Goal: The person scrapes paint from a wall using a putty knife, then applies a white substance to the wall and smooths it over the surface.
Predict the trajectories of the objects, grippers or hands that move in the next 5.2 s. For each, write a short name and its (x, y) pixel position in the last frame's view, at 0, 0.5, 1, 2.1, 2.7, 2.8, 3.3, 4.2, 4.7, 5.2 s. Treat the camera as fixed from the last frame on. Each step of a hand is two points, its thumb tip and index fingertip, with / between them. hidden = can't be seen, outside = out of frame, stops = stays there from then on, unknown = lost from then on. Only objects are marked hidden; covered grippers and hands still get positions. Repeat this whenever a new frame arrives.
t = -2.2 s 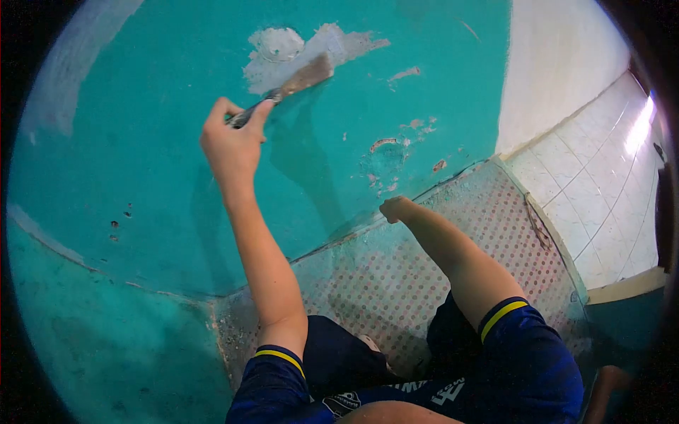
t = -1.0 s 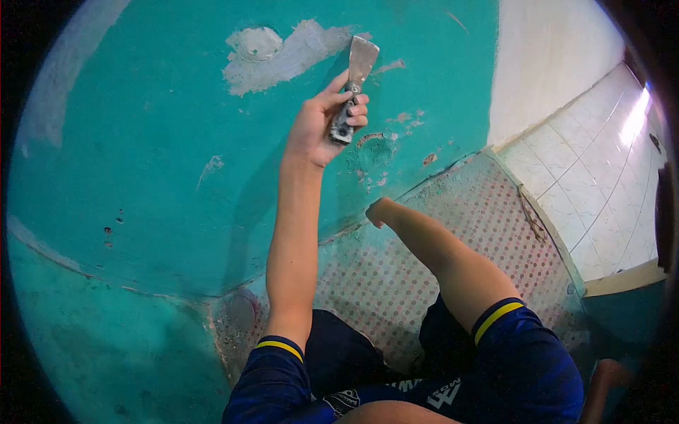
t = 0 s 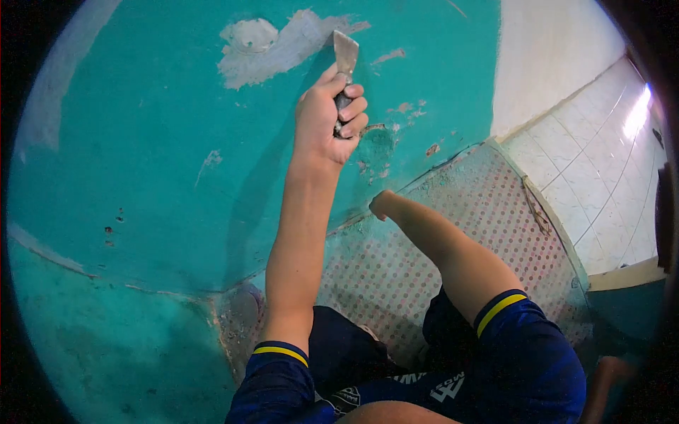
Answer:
metal putty knife with black handle: (345, 81) (343, 75) (348, 79) (355, 73) (353, 69) (353, 68) (348, 69) (313, 119) (350, 133) (352, 136)
left hand: (341, 76)/(350, 61) (341, 76)/(352, 59) (345, 75)/(358, 58) (349, 71)/(358, 55) (350, 68)/(358, 53) (350, 67)/(357, 54) (346, 65)/(355, 51) (307, 119)/(307, 109) (336, 135)/(342, 127) (341, 141)/(344, 135)

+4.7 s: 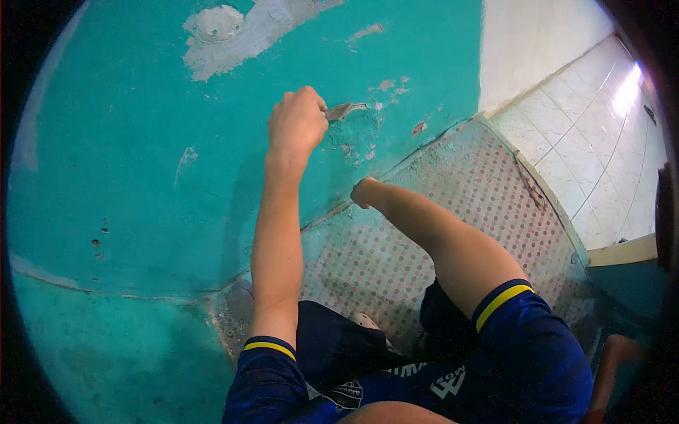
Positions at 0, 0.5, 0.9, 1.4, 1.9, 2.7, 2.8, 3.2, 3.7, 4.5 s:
metal putty knife with black handle: (328, 114) (331, 117) (311, 118) (328, 112) (314, 115) (276, 46) (265, 49) (221, 60) (297, 30) (292, 41)
left hand: (314, 117)/(319, 110) (319, 124)/(322, 117) (304, 125)/(303, 115) (320, 116)/(319, 108) (303, 122)/(302, 110) (263, 63)/(262, 50) (250, 65)/(246, 54) (206, 77)/(199, 78) (293, 59)/(290, 43) (283, 63)/(281, 43)
right hand: (369, 208)/(365, 203) (364, 206)/(361, 203) (372, 206)/(368, 201) (369, 207)/(365, 202) (370, 208)/(366, 204) (358, 202)/(352, 199) (335, 200)/(328, 197) (272, 109)/(269, 80) (291, 53)/(310, 9) (308, 35)/(315, 8)

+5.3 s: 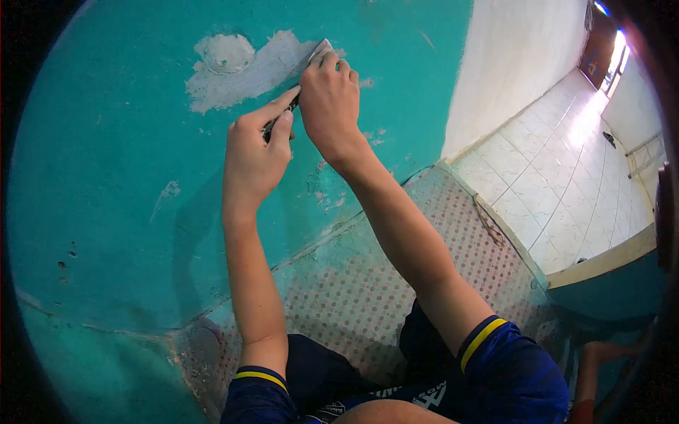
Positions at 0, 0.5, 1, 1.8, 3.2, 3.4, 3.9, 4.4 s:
metal putty knife with black handle: (296, 99) (291, 100) (297, 96) (297, 99) (279, 96) (273, 98) (274, 95) (281, 93)
left hand: (290, 115)/(299, 92) (289, 112)/(289, 89) (300, 110)/(298, 87) (301, 112)/(299, 87) (280, 109)/(280, 86) (278, 106)/(278, 83) (274, 105)/(274, 82) (281, 104)/(280, 83)
right hand: (313, 81)/(322, 68) (309, 81)/(320, 62) (313, 81)/(322, 68) (312, 83)/(321, 67) (294, 81)/(301, 73) stops

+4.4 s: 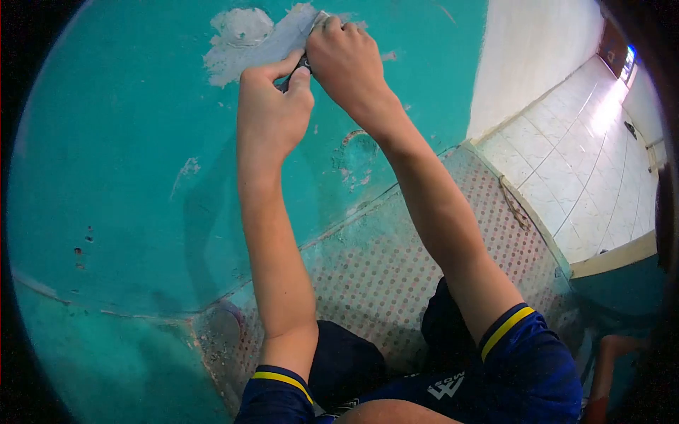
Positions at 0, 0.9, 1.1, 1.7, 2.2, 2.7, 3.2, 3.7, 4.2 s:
metal putty knife with black handle: (303, 61) (300, 64) (305, 61) (306, 63) (285, 64) (279, 58) (344, 30) (294, 68) (317, 64)
left hand: (304, 70)/(302, 50) (299, 73)/(297, 54) (301, 69)/(298, 51) (302, 71)/(300, 52) (288, 72)/(280, 57) (279, 62)/(269, 51) (340, 48)/(328, 34) (289, 78)/(289, 60) (321, 72)/(320, 52)
right hand: (317, 50)/(324, 45) (320, 50)/(325, 45) (324, 47)/(328, 42) (323, 49)/(327, 46) (309, 52)/(314, 46) (304, 42)/(311, 30) (349, 27)/(356, 17) (319, 52)/(325, 37) (338, 48)/(344, 39)

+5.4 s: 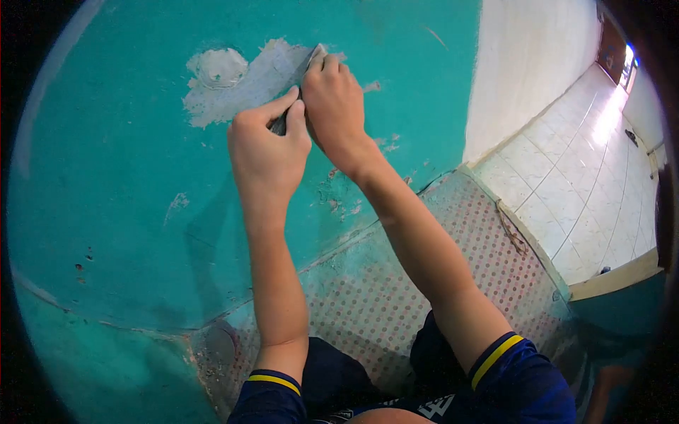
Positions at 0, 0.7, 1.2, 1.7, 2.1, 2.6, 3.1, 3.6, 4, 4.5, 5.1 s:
metal putty knife with black handle: (299, 94) (303, 102) (305, 100) (296, 97) (312, 87) (297, 97) (309, 93) (292, 97) (305, 96) (302, 102) (292, 105)
left hand: (303, 107)/(293, 91) (302, 117)/(294, 96) (307, 113)/(299, 93) (299, 107)/(290, 89) (310, 108)/(301, 90) (300, 111)/(291, 93) (303, 111)/(294, 93) (299, 106)/(291, 89) (301, 108)/(295, 91) (301, 112)/(297, 89) (288, 119)/(285, 97)

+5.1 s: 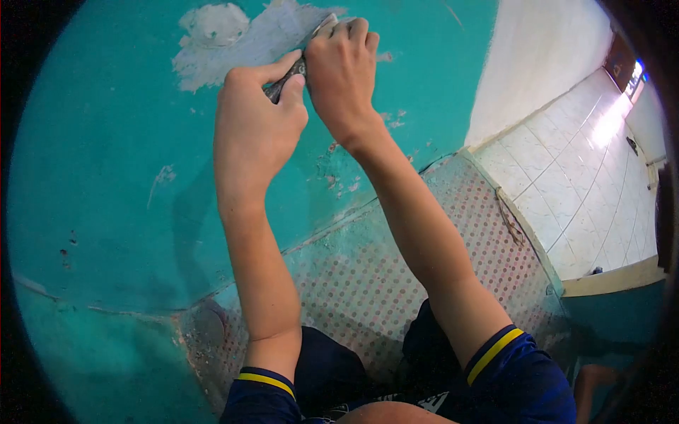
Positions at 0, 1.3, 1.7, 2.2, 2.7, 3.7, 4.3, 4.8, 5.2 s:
metal putty knife with black handle: (298, 67) (304, 65) (300, 71) (306, 70) (313, 67) (318, 59) (325, 59) (324, 59) (329, 57)
left hand: (295, 80)/(292, 57) (295, 79)/(285, 62) (294, 90)/(281, 69) (303, 91)/(290, 73) (305, 87)/(292, 70) (312, 77)/(299, 61) (331, 77)/(317, 56) (327, 83)/(310, 62) (335, 81)/(324, 65)
right hand: (324, 49)/(329, 45) (322, 48)/(326, 39) (324, 54)/(326, 35) (331, 53)/(332, 33) (326, 51)/(331, 39) (330, 47)/(339, 35) (333, 42)/(338, 29) (332, 48)/(338, 34) (336, 46)/(345, 27)

